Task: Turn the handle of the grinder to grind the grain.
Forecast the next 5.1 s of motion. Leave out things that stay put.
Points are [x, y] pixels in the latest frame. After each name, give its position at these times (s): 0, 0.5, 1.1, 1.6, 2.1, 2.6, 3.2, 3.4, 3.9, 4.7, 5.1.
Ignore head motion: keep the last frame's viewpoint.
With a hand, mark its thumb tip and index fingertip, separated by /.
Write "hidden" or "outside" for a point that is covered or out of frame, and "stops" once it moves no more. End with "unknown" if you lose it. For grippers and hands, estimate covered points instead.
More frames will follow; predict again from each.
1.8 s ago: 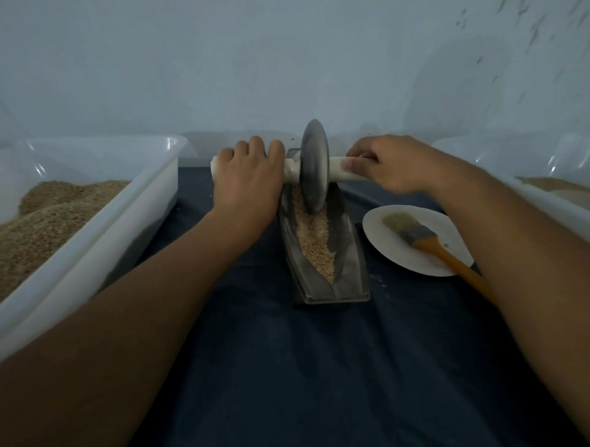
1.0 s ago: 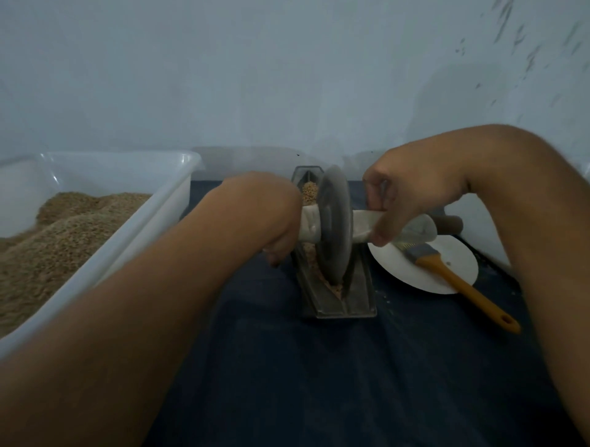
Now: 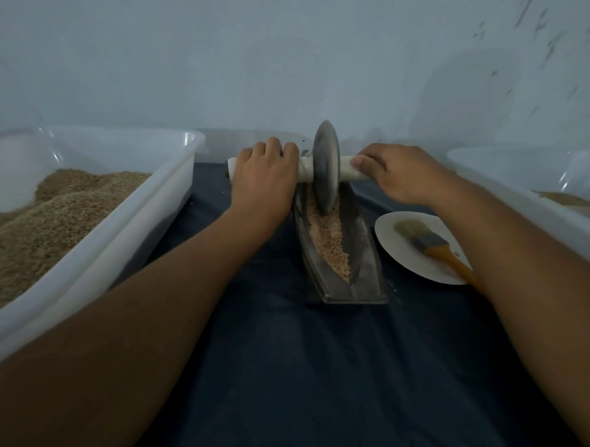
metal grinding wheel with white-wrapped handles: [326, 167] [330, 197] [333, 199] [329, 174] [324, 174] [331, 205] [333, 196] [331, 185] [323, 176] [336, 208] [336, 200]
left hand: [282, 175]/[285, 157] [282, 228]/[275, 200] [278, 211]/[277, 196] [283, 166]/[288, 152] [280, 178]/[284, 161] [275, 220]/[277, 205] [282, 198]/[284, 193] [286, 184]/[292, 166] [281, 181]/[287, 161] [283, 240]/[278, 211] [281, 204]/[282, 198]
right hand: [356, 157]/[357, 166] [361, 202]/[374, 191] [375, 232]/[373, 214] [361, 195]/[359, 173] [358, 188]/[355, 177] [377, 233]/[383, 218] [366, 218]/[366, 202] [361, 209]/[356, 180] [359, 191]/[356, 175] [376, 239]/[377, 220] [366, 227]/[368, 211]

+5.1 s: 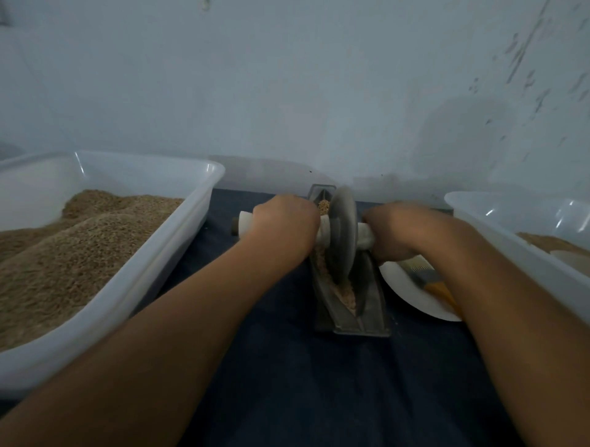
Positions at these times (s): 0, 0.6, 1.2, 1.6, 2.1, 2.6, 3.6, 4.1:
metal grinding wheel with white-wrapped handles: [343, 234] [337, 208] [340, 214] [340, 234] [339, 236] [337, 212] [344, 247] [336, 223]
left hand: [292, 234]/[294, 230] [296, 201]/[302, 193] [296, 204]/[304, 192] [290, 248]/[293, 233] [290, 249]/[291, 236] [295, 210]/[301, 200] [295, 274]/[290, 247] [292, 229]/[295, 217]
right hand: [370, 261]/[372, 245] [361, 227]/[359, 208] [368, 235]/[364, 219] [375, 267]/[377, 250] [375, 266]/[369, 239] [362, 227]/[360, 205] [386, 279]/[384, 256] [372, 235]/[368, 212]

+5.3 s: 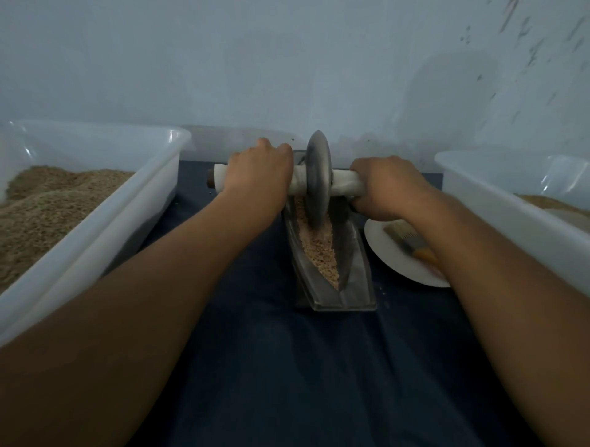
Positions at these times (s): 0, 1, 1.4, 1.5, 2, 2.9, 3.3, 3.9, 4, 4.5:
metal grinding wheel with white-wrapped handles: [318, 180] [318, 189] [313, 177] [315, 179] [327, 212] [315, 170] [323, 194] [319, 210] [323, 205] [315, 172]
left hand: [265, 185]/[273, 161] [272, 198]/[279, 175] [269, 180]/[279, 154] [266, 185]/[274, 158] [272, 244]/[269, 215] [271, 169]/[278, 151] [267, 189]/[274, 169] [258, 218]/[267, 191] [262, 199]/[271, 182] [265, 171]/[273, 158]
right hand: [352, 199]/[354, 183] [351, 203]/[353, 180] [350, 184]/[353, 169] [350, 194]/[350, 176] [368, 247]/[375, 234] [344, 180]/[346, 164] [356, 211]/[359, 194] [364, 216]/[361, 204] [355, 216]/[355, 202] [345, 187]/[342, 169]

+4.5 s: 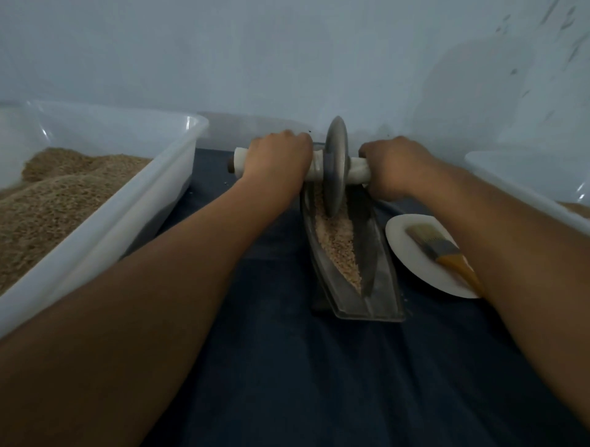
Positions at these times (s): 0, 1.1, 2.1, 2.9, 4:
metal grinding wheel with white-wrapped handles: [336, 167] [343, 208] [340, 174] [353, 207] [344, 163]
left hand: [284, 164]/[293, 150] [281, 225]/[287, 206] [287, 166]/[298, 151] [294, 233]/[286, 212] [288, 170]/[296, 148]
right hand: [366, 185]/[364, 165] [385, 225]/[390, 199] [370, 186]/[367, 165] [392, 244]/[391, 212] [370, 172]/[371, 169]

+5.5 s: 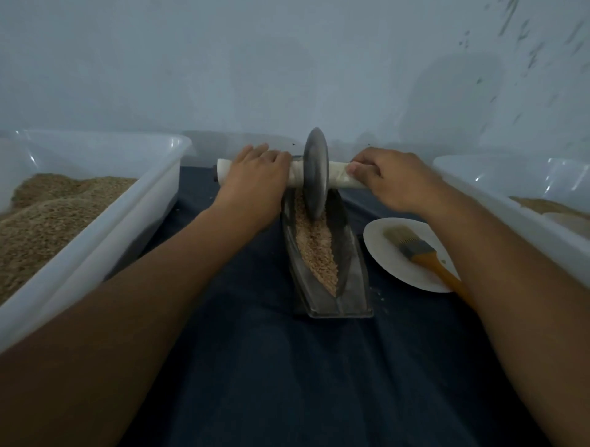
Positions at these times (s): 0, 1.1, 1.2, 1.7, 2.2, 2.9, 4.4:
metal grinding wheel with white-wrapped handles: [316, 173] [317, 205] [317, 193] [310, 178] [320, 216] [319, 183] [313, 189]
left hand: [276, 188]/[285, 157] [272, 205]/[275, 200] [273, 198]/[278, 193] [271, 189]/[279, 172] [274, 242]/[273, 209] [271, 208]/[278, 174] [274, 197]/[280, 186]
right hand: [351, 163]/[350, 168] [355, 204]/[360, 199] [352, 186]/[358, 193] [346, 160]/[354, 180] [364, 216]/[363, 201] [348, 174]/[363, 190] [341, 174]/[350, 185]

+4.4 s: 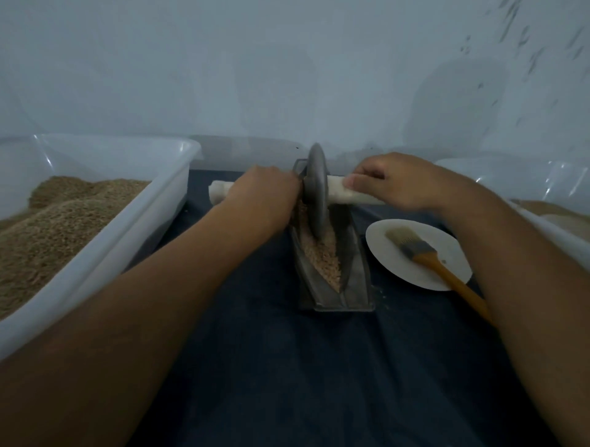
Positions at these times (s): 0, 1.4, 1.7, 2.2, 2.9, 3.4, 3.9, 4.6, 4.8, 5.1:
metal grinding wheel with white-wrapped handles: [317, 190] [324, 202] [315, 178] [311, 193] [317, 205] [319, 178] [323, 199] [315, 204] [311, 189] [313, 181]
left hand: [280, 198]/[285, 187] [287, 214]/[287, 204] [275, 206]/[287, 168] [271, 205]/[266, 202] [272, 219]/[274, 212] [286, 200]/[298, 157] [283, 198]/[299, 163] [278, 217]/[272, 207] [283, 197]/[281, 180] [286, 197]/[283, 164]
right hand: [344, 176]/[353, 186] [350, 206]/[356, 203] [344, 170]/[345, 172] [335, 189]/[345, 181] [345, 208]/[350, 197] [343, 172]/[343, 178] [345, 203]/[352, 197] [337, 203]/[345, 197] [332, 182]/[343, 185] [336, 174]/[343, 180]

